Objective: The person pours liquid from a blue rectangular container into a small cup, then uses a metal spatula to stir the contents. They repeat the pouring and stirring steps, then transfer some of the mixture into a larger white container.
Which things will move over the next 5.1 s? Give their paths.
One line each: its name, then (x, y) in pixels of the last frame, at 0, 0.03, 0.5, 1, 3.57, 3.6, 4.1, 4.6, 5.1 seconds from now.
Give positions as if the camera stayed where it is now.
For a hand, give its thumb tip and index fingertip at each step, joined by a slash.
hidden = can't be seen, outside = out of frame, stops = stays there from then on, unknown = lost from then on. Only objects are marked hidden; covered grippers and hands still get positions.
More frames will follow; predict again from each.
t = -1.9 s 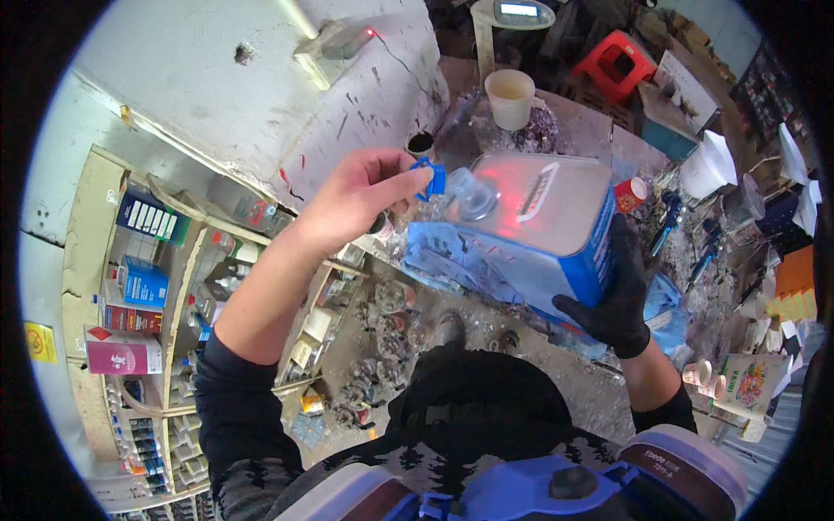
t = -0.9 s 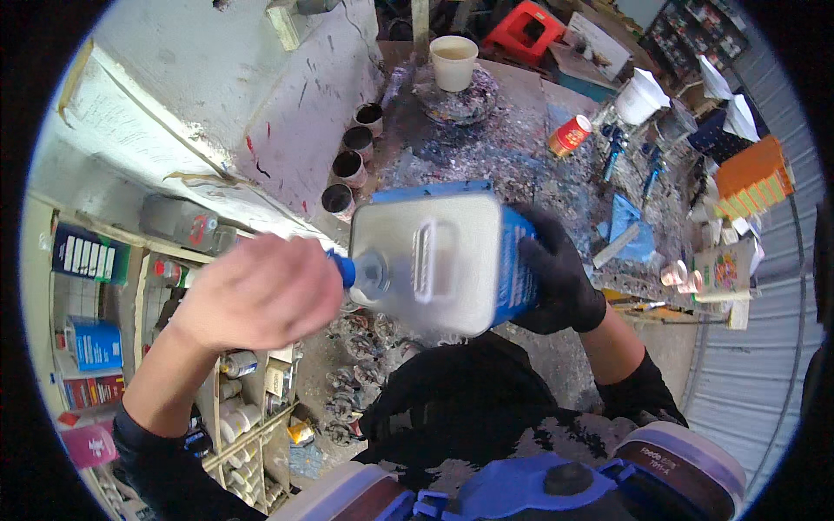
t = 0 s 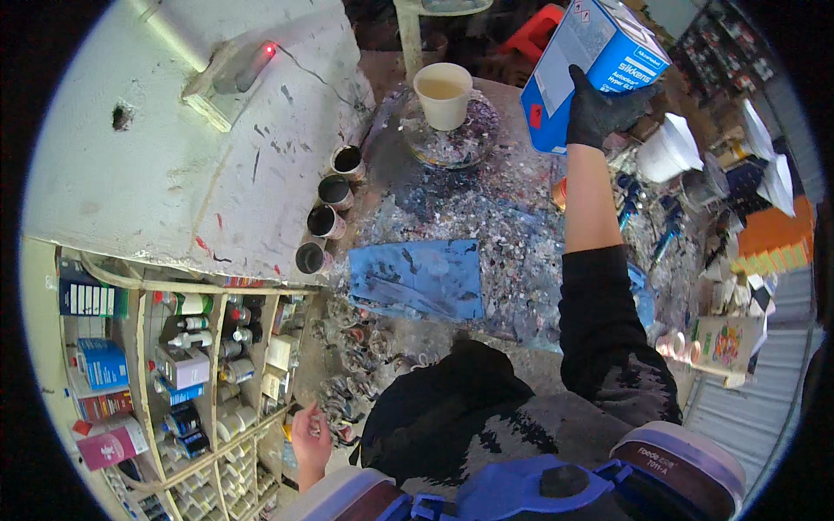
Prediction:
large blue Sikkens can: (589, 72) (586, 70) (561, 79) (554, 86) (550, 95) stops
blue screw cap: (519, 58) (524, 52) (568, 6) (565, 12) hidden hidden hidden hidden (563, 9)
medium blue can with white handle: (102, 363) (102, 363) (102, 363) (102, 363) (577, 432) (580, 435) (590, 425) (542, 384) (510, 312)
red screw cap: hidden hidden hidden (72, 365) (546, 440) (551, 440) (527, 395) (495, 340) (459, 278)
left hand: (322, 419)/(315, 403) (325, 423)/(318, 407) (347, 473)/(338, 464) (345, 452)/(342, 449) (523, 439)/(553, 430) (528, 439)/(558, 433) (557, 437)/(570, 442) (467, 393)/(479, 378) (467, 272)/(439, 258)
right hand: (563, 66)/(653, 80) (556, 64)/(645, 77) (538, 87)/(599, 82) (563, 93)/(595, 83) (552, 449)/(621, 404) (557, 451)/(625, 407) (573, 455)/(622, 387) (521, 423)/(588, 344) (492, 355)/(572, 286)

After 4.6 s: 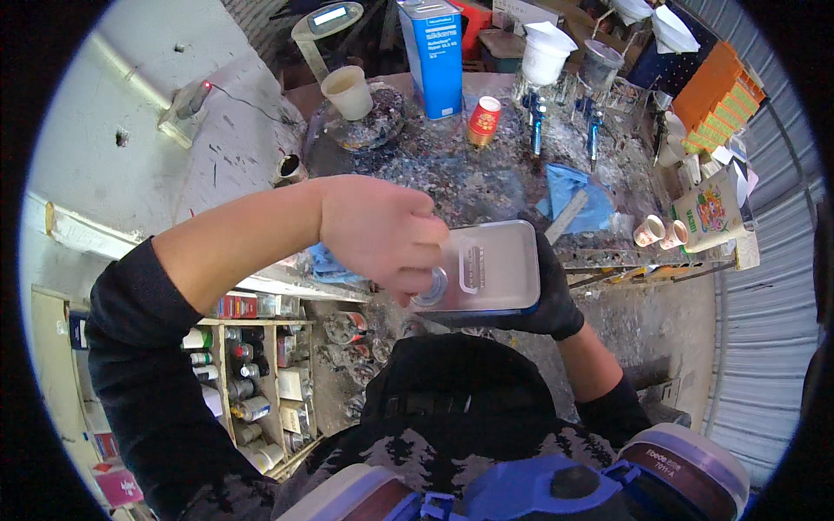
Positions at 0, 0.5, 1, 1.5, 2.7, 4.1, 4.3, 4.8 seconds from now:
medium blue can with white handle: (485, 270) (424, 211) (466, 201) (467, 172) (383, 67) (383, 61) stops
red screw cap: (418, 237) (373, 200) (404, 203) (344, 183) (339, 424) (336, 416) stops
left hand: (402, 289)/(404, 265) (376, 191)/(355, 191) (406, 209)/(386, 195) (335, 164)/(339, 202) (327, 418)/(340, 425) (325, 409)/(339, 417) stops
right hand: (489, 327)/(522, 222) (430, 263)/(481, 177) (474, 255)/(500, 168) (470, 221)/(505, 148) (382, 62)/(395, 3) (383, 63)/(376, 5) stops

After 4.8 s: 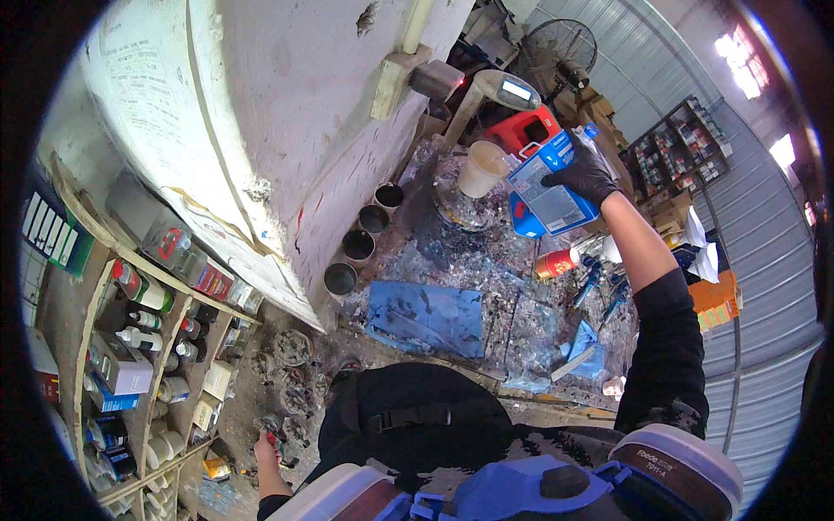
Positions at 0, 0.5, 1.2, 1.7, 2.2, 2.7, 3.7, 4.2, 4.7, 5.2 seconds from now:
medium blue can with white handle: (553, 185) (553, 186) (551, 187) (551, 188) (551, 188) (550, 185) (554, 181) (555, 183) (557, 273) (566, 345)
red screw cap: (271, 439) (272, 440) (260, 439) (266, 438) (279, 452) (284, 458) (288, 460) (282, 445) (555, 314) (662, 332)
left hand: (261, 428)/(271, 442) (263, 430)/(274, 442) (253, 428)/(264, 442) (256, 429)/(267, 442) (270, 441)/(280, 454) (270, 446)/(281, 459) (272, 449)/(284, 462) (261, 430)/(271, 439) (422, 296)/(423, 301) (550, 326)/(531, 333)
right hand: (545, 183)/(568, 128) (545, 184)/(571, 128) (545, 185)/(576, 134) (544, 187)/(572, 132) (545, 186)/(565, 127) (546, 180)/(576, 137) (550, 173)/(578, 133) (564, 173)/(581, 145) (563, 298)/(602, 247) (558, 380)/(596, 328)

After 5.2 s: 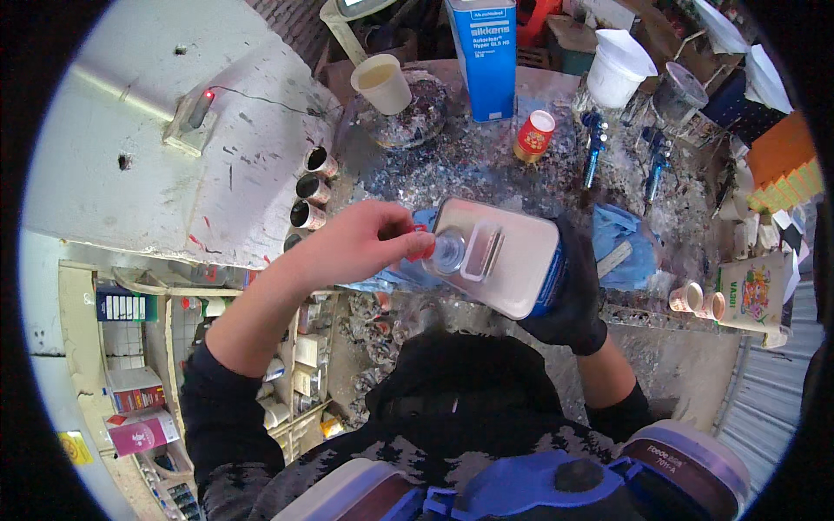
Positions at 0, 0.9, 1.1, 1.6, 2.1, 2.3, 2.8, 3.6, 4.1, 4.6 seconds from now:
medium blue can with white handle: (498, 258) (418, 303) (381, 297) (225, 354) (136, 355) (137, 351) stops
red screw cap: (420, 242) (326, 321) (309, 305) (185, 359) (111, 365) (111, 363) (110, 357) (110, 347) stops
small slim blue can: (211, 387) (211, 387) (211, 387) (211, 387) (211, 387) (211, 387) (220, 383) (322, 375) (427, 324) (457, 274)
white screw cap: hidden hidden hidden (192, 387) (192, 387) (192, 387) hidden hidden (383, 332) (413, 267)
left hand: (428, 240)/(416, 254) (325, 314)/(342, 303) (287, 345)/(293, 327) (352, 438)/(348, 435) (376, 468)/(380, 468) (326, 438)/(326, 439) (211, 392)/(209, 377) (318, 397)/(300, 358) (385, 339)/(372, 320) (398, 282)/(399, 255)
right hand: (508, 309)/(553, 221) (441, 348)/(449, 266) (402, 340)/(423, 257) (243, 373)/(224, 287) (143, 359)/(121, 312) (149, 355)/(125, 309) (357, 346)/(337, 318) (342, 393)/(323, 341) (442, 346)/(437, 290) (467, 296)/(476, 241)

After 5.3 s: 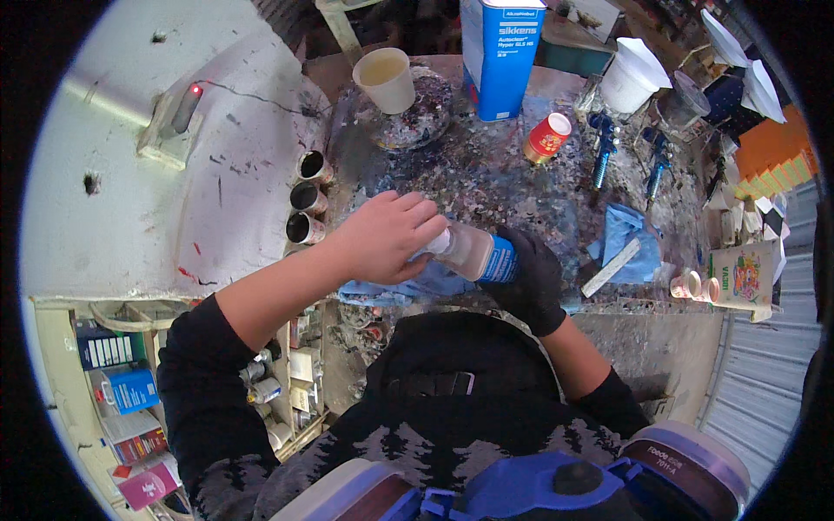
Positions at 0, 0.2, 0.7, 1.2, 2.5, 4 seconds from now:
small slim blue can: (478, 255) (477, 259) (494, 242) (495, 247) (460, 33) (446, 34)
white screw cap: (438, 241) (439, 244) (460, 218) (418, 203) (373, 438) (366, 412)
left hand: (430, 253)/(430, 227) (436, 253)/(431, 235) (456, 232)/(443, 210) (422, 191)/(405, 226) (372, 427)/(389, 435) (368, 407)/(383, 414)
right hand: (481, 277)/(502, 226) (484, 281)/(505, 234) (489, 270)/(524, 229) (492, 272)/(525, 231) (445, 44)/outside (438, 50)/(411, 4)

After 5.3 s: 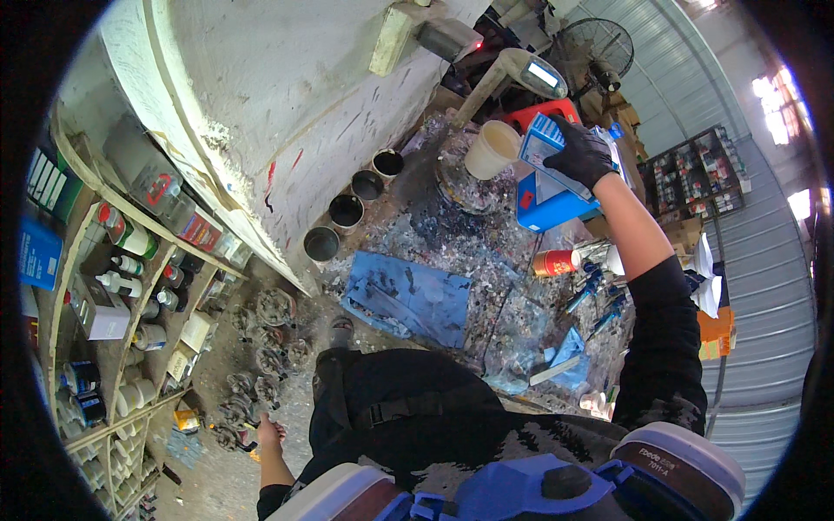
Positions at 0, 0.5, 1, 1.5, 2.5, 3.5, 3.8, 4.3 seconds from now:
small slim blue can: (558, 155) (560, 154) (558, 153) (555, 149) (561, 169) (561, 155) (560, 155) (552, 176)
white screw cap: (265, 418) (263, 418) (262, 416) (265, 419) (257, 376) (257, 404) (255, 403) (243, 372)
left hand: (262, 409)/(272, 425) (262, 409)/(271, 424) (261, 407)/(271, 423) (261, 409)/(273, 424) (255, 368)/(264, 380) (255, 396)/(265, 408) (253, 397)/(263, 409) (239, 367)/(248, 376)
right hand: (548, 163)/(552, 114) (550, 162)/(564, 118) (552, 165)/(555, 117) (549, 158)/(557, 110) (548, 171)/(564, 122) (552, 163)/(554, 114) (552, 156)/(564, 113) (553, 171)/(564, 145)

